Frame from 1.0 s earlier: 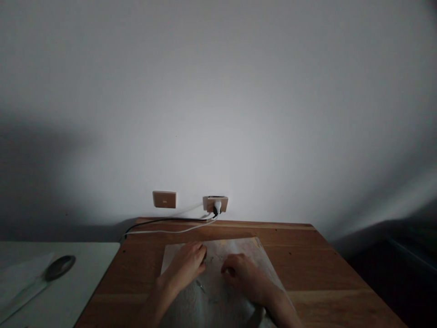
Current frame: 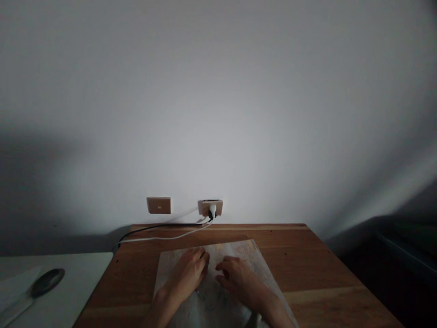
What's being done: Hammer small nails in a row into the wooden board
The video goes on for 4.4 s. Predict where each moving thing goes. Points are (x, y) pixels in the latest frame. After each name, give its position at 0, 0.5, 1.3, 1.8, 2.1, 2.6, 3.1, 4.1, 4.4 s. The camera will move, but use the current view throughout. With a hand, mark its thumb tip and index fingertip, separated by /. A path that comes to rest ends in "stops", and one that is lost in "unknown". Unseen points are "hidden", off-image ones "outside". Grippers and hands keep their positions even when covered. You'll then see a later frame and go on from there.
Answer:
pale wooden board: (214, 294) (214, 294) outside outside outside outside outside outside outside
black-headed mallet: (253, 320) (253, 320) (253, 320) (253, 320) (253, 320) (253, 320) (253, 320) (253, 320) outside
left hand: (204, 265)/(209, 267) (205, 273)/(210, 276) outside outside outside outside outside (185, 313)/(189, 298) (205, 322)/(215, 311)
right hand: (221, 276)/(214, 274) (256, 286)/(248, 286) outside outside outside outside outside outside outside

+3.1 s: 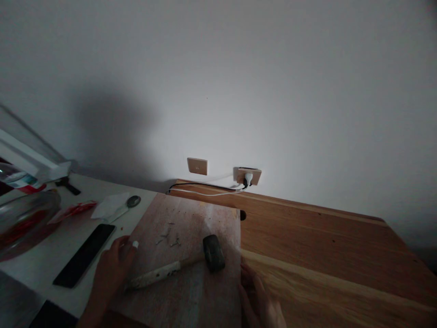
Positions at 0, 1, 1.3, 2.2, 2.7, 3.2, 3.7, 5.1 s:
pale wooden board: (186, 257) (248, 281) stops
black-headed mallet: (184, 264) (184, 264) (261, 306) (319, 296) (321, 300) (320, 295) (318, 295) (322, 280)
small metal nail: hidden hidden hidden hidden (252, 256) (288, 235) stops
left hand: (133, 243)/(130, 240) (213, 247)/(217, 239) (229, 258)/(237, 254) (230, 266)/(242, 269) (241, 264)/(254, 260) (282, 237)/(291, 239) (281, 239)/(284, 244) (283, 242)/(293, 235)
right hand: (241, 283)/(238, 265) outside/(313, 312) (267, 301)/(259, 294) (323, 327)/(325, 304) outside/(326, 311) outside/(325, 304) (334, 327)/(324, 303) (329, 306)/(321, 284)

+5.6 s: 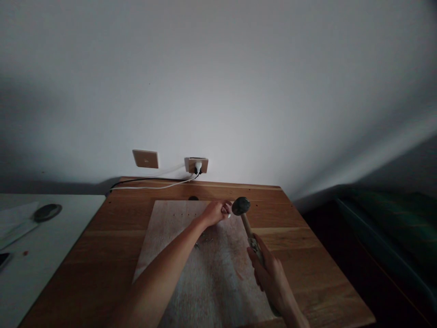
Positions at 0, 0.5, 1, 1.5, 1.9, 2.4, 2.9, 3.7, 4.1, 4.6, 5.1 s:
black-headed mallet: (250, 235) (248, 235) (252, 243) (252, 245) (251, 245) (252, 244) (252, 245) (239, 233) (237, 235) (239, 248) (238, 249)
left hand: (225, 216)/(232, 207) (225, 216)/(233, 209) (224, 216)/(230, 208) (201, 225)/(207, 226) (217, 213)/(223, 214) (217, 214)/(222, 214) (216, 215)/(222, 215) (216, 216)/(223, 206) (215, 216)/(223, 207) (201, 230)/(209, 224) (203, 226)/(212, 225)
right hand: (249, 246)/(249, 235) (247, 248)/(247, 237) (251, 255)/(253, 244) (254, 262)/(250, 248) (254, 261)/(248, 246) (254, 260)/(249, 246) (254, 260)/(251, 248) (240, 246)/(239, 235) (238, 247)/(238, 236) (243, 266)/(240, 253) (241, 267)/(239, 252)

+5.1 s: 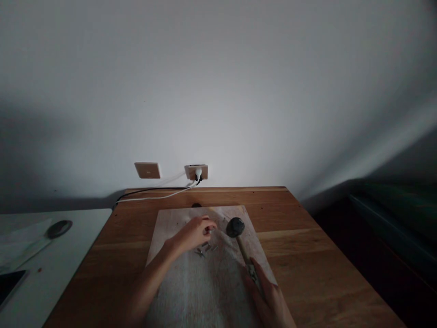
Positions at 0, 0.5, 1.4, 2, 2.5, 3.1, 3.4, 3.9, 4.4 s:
black-headed mallet: (245, 256) (246, 256) (244, 252) (234, 242) (235, 247) (239, 253) stops
small metal nail: (213, 230) (215, 218) (217, 218) (215, 219) (215, 219) hidden hidden hidden hidden
small metal nail: hidden hidden hidden hidden hidden hidden (208, 234) (206, 218) (207, 221)
left hand: (207, 233)/(216, 232) (210, 220)/(217, 220) (212, 221)/(219, 217) (211, 222)/(219, 211) (210, 222)/(218, 211) (203, 246)/(210, 243) (202, 237)/(208, 238) (203, 220)/(208, 220) (204, 222)/(209, 221)
right hand: (248, 275)/(247, 259) (248, 274)/(246, 258) (247, 267)/(246, 255) (234, 254)/(235, 243) (237, 260)/(238, 248) (242, 270)/(240, 254) stops

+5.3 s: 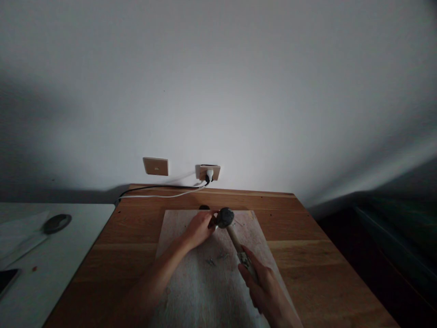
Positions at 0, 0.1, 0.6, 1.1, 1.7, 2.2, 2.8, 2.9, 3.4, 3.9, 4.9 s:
black-headed mallet: (238, 247) (238, 248) (249, 259) (250, 262) (249, 262) (249, 262) (249, 262) (246, 261) (227, 248) (238, 254) (247, 261)
left hand: (212, 226)/(221, 217) (212, 226)/(221, 215) (217, 237)/(218, 234) (215, 249)/(217, 250) (204, 223)/(210, 224) (205, 224)/(206, 226) (205, 226)/(210, 224) (205, 226)/(210, 227) (201, 227)/(213, 213) (209, 232)/(214, 224) (199, 218)/(204, 220)
right hand: (241, 262)/(239, 248) (240, 261)/(239, 247) (255, 278)/(252, 264) (256, 285)/(252, 266) (256, 285)/(250, 266) unknown

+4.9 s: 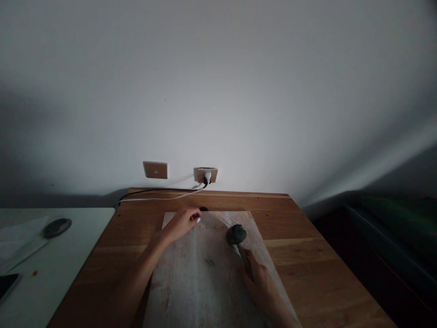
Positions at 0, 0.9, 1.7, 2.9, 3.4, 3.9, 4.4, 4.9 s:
black-headed mallet: (244, 260) (245, 260) (246, 258) (219, 241) (220, 242) (228, 248) (236, 259) (237, 261)
left hand: (198, 219)/(203, 221) (197, 225)/(199, 226) (197, 228)/(201, 225) (194, 229)/(205, 216) (194, 229)/(204, 216) (194, 230)/(204, 216) (207, 264)/(212, 256) (209, 266)/(210, 264)
right hand: (241, 263)/(241, 251) (242, 262)/(238, 251) (242, 257)/(237, 251) (215, 242)/(210, 236) (215, 243)/(210, 235) (224, 250)/(219, 242) (236, 262)/(232, 251) (236, 261)/(231, 251)

